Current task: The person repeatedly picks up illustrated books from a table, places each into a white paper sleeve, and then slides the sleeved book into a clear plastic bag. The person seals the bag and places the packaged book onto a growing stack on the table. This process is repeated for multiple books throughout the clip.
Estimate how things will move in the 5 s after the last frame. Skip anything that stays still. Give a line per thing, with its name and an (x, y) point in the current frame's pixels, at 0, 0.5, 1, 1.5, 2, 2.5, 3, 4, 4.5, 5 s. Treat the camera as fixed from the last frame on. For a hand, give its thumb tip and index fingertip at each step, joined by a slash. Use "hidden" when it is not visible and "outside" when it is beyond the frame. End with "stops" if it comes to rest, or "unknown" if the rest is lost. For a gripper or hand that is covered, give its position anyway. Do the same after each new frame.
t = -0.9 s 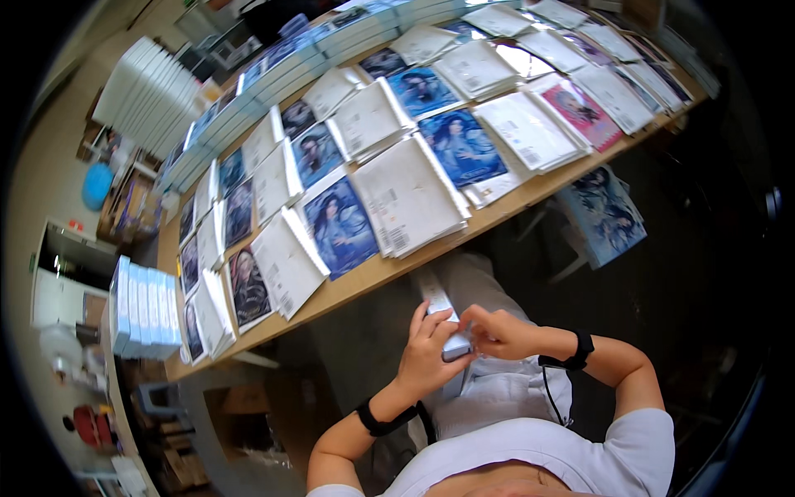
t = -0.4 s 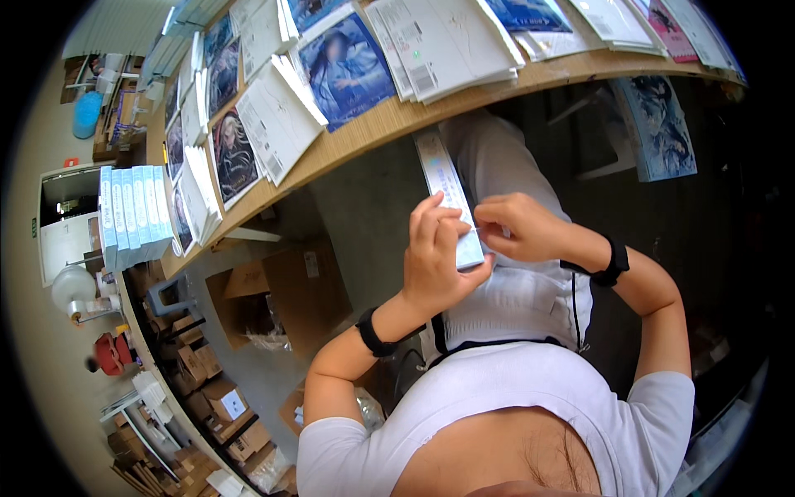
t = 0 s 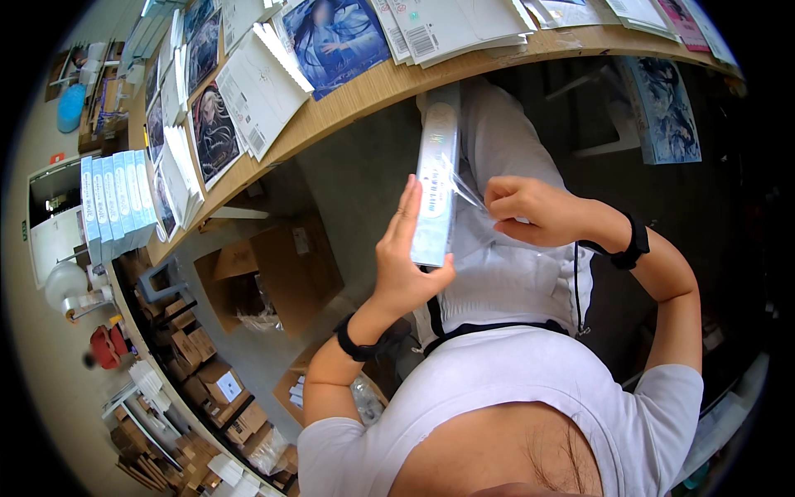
light blue illustrated box: (436, 178) (451, 186) (420, 191) (434, 198) (444, 203) (458, 215) (503, 227) (503, 229) (507, 237) (483, 218)
clear plastic wrap: (462, 189) (467, 189) (472, 192) (468, 194) (480, 207) (488, 230) (529, 235) (513, 221) (484, 191) (551, 230)
left hand: (446, 256)/(422, 182) (451, 275)/(435, 197) (405, 264)/(394, 195) (415, 279)/(418, 219) (407, 278)/(418, 228) (428, 305)/(442, 271) (432, 344)/(459, 278) (516, 160)/(500, 171) (460, 131)/(447, 141) (458, 230)/(454, 171)
right hand: (501, 229)/(510, 225) (469, 214)/(490, 198) (507, 193)/(523, 192) (460, 140)/(487, 153) (503, 152)/(517, 155) (527, 148)/(507, 128) (591, 206)/(572, 145) (566, 271)/(550, 247) (553, 343)/(525, 346) (588, 248)/(571, 226)

